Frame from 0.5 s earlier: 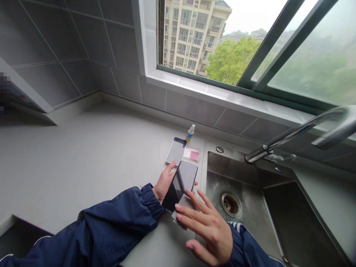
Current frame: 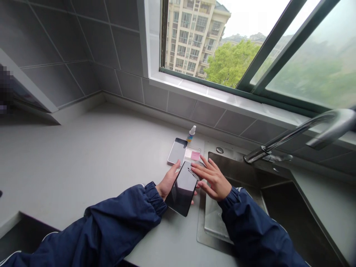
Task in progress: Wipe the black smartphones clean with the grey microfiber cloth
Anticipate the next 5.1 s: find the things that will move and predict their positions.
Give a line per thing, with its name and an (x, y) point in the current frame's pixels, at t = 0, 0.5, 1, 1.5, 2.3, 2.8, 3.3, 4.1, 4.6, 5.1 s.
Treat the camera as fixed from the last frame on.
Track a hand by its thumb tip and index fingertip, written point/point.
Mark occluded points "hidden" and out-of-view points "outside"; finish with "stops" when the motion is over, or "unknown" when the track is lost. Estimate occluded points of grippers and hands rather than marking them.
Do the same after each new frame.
black smartphone: (182, 188) (183, 193) (183, 199) (184, 190) (185, 206) (186, 202) (184, 189) (184, 209) (186, 209) (186, 202)
grey microfiber cloth: (195, 171) (181, 207) (201, 180) (178, 208) (201, 183) (189, 189) (176, 203) (198, 186) (205, 183) (187, 196)
right hand: (198, 183)/(191, 169) (182, 248)/(174, 209) (202, 192)/(200, 174) (175, 249)/(171, 209) (198, 195)/(197, 177) (184, 213)/(184, 187) (175, 232)/(169, 204) (195, 197)/(192, 180) (203, 190)/(201, 174) (183, 221)/(180, 193)

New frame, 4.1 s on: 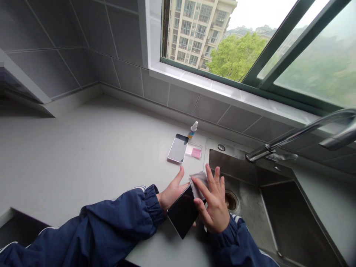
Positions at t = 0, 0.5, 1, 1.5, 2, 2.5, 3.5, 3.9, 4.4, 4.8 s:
black smartphone: (185, 209) (186, 209) (186, 202) (186, 194) (186, 196) (186, 202) (190, 199) stops
grey microfiber cloth: (199, 185) (207, 182) (188, 195) (197, 182) (202, 175) (198, 181) (191, 189) (198, 183) stops
left hand: (185, 167)/(212, 180) (188, 169)/(211, 181) (183, 164)/(205, 174) (188, 169)/(206, 177) (185, 166)/(204, 170) (190, 170)/(208, 176) stops
right hand: (196, 197)/(193, 178) (204, 189)/(202, 172) (183, 222)/(180, 192) (202, 197)/(201, 179) (194, 202)/(194, 181) (193, 200)/(195, 179) (189, 209)/(184, 194) (196, 198)/(192, 181) (194, 201)/(191, 183) (194, 202)/(191, 184)

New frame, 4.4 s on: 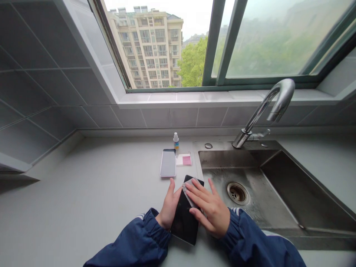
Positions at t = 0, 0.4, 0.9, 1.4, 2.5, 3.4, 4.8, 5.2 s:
grey microfiber cloth: (191, 191) (190, 193) (191, 193) (189, 196) (192, 197) (190, 199) (188, 208) (192, 193)
right hand: (192, 211)/(184, 194) (193, 212)/(184, 196) (193, 214)/(184, 199) (194, 221)/(184, 203) (197, 217)/(188, 203) (194, 221)/(185, 205) (195, 238)/(184, 217) (199, 208)/(188, 197)

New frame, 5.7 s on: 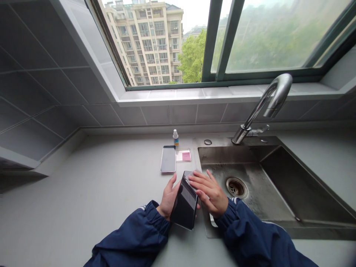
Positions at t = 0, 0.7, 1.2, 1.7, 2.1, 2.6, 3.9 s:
black smartphone: (185, 201) (183, 201) (183, 197) (184, 199) (182, 194) (181, 194) (179, 190)
grey microfiber cloth: (190, 179) (192, 182) (187, 200) (194, 181) (188, 200) (189, 189) (185, 200)
left hand: (179, 175)/(195, 176) (178, 175)/(195, 177) (175, 174)/(193, 176) (177, 175)/(193, 174) (174, 173)/(192, 175) (173, 173)/(191, 173) (170, 172)/(190, 174)
right hand: (198, 191)/(190, 183) (198, 199)/(190, 185) (195, 240)/(183, 214) (199, 201)/(192, 185) (195, 229)/(186, 211) (197, 213)/(189, 197) (196, 231)/(185, 210)

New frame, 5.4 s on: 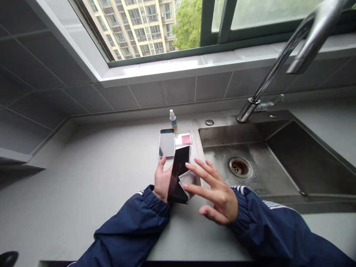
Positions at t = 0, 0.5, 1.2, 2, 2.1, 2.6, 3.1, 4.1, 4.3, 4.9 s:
black smartphone: (179, 176) (186, 184) (181, 178) (181, 187) (182, 188) (181, 188) (182, 185) (188, 179) (189, 180) (194, 187)
grey microfiber cloth: (189, 183) (199, 160) (190, 185) (197, 164) (199, 162) (199, 162) (191, 178) (196, 167) (197, 166) (200, 164)
left hand: (169, 156)/(190, 155) (174, 159)/(195, 159) (173, 157)/(192, 156) (175, 160)/(194, 170) (176, 160)/(196, 170) (176, 160)/(197, 169) (175, 158)/(200, 162) (174, 159)/(197, 161) (179, 162)/(202, 169) (188, 169)/(206, 167)
right hand: (198, 214)/(185, 188) (205, 177)/(195, 159) (196, 216)/(183, 185) (202, 181)/(194, 162) (204, 178)/(195, 159) (208, 179)/(197, 158) (208, 196)/(186, 180) (200, 179)/(191, 163) unknown

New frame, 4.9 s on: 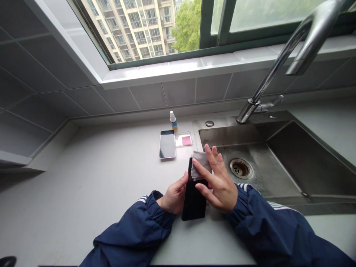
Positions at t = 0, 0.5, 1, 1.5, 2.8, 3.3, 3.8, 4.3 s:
black smartphone: (195, 189) (189, 179) (190, 185) (190, 186) (191, 186) (190, 183) (190, 182) (195, 189)
grey microfiber cloth: (201, 165) (189, 172) (199, 163) (195, 166) (202, 162) (190, 177) (190, 179) (197, 167)
left hand: (189, 171)/(207, 169) (179, 164)/(200, 163) (183, 165)/(205, 176) (185, 166)/(206, 172) (187, 167)/(205, 169) (183, 165)/(202, 170) (181, 164)/(201, 166) (188, 169)/(204, 164)
right hand: (198, 183)/(194, 160) (192, 198)/(183, 178) (200, 178)/(193, 160) (202, 181)/(190, 165) (197, 181)/(196, 157) (185, 214)/(179, 184) (190, 205)/(181, 182) (192, 192)/(191, 165)

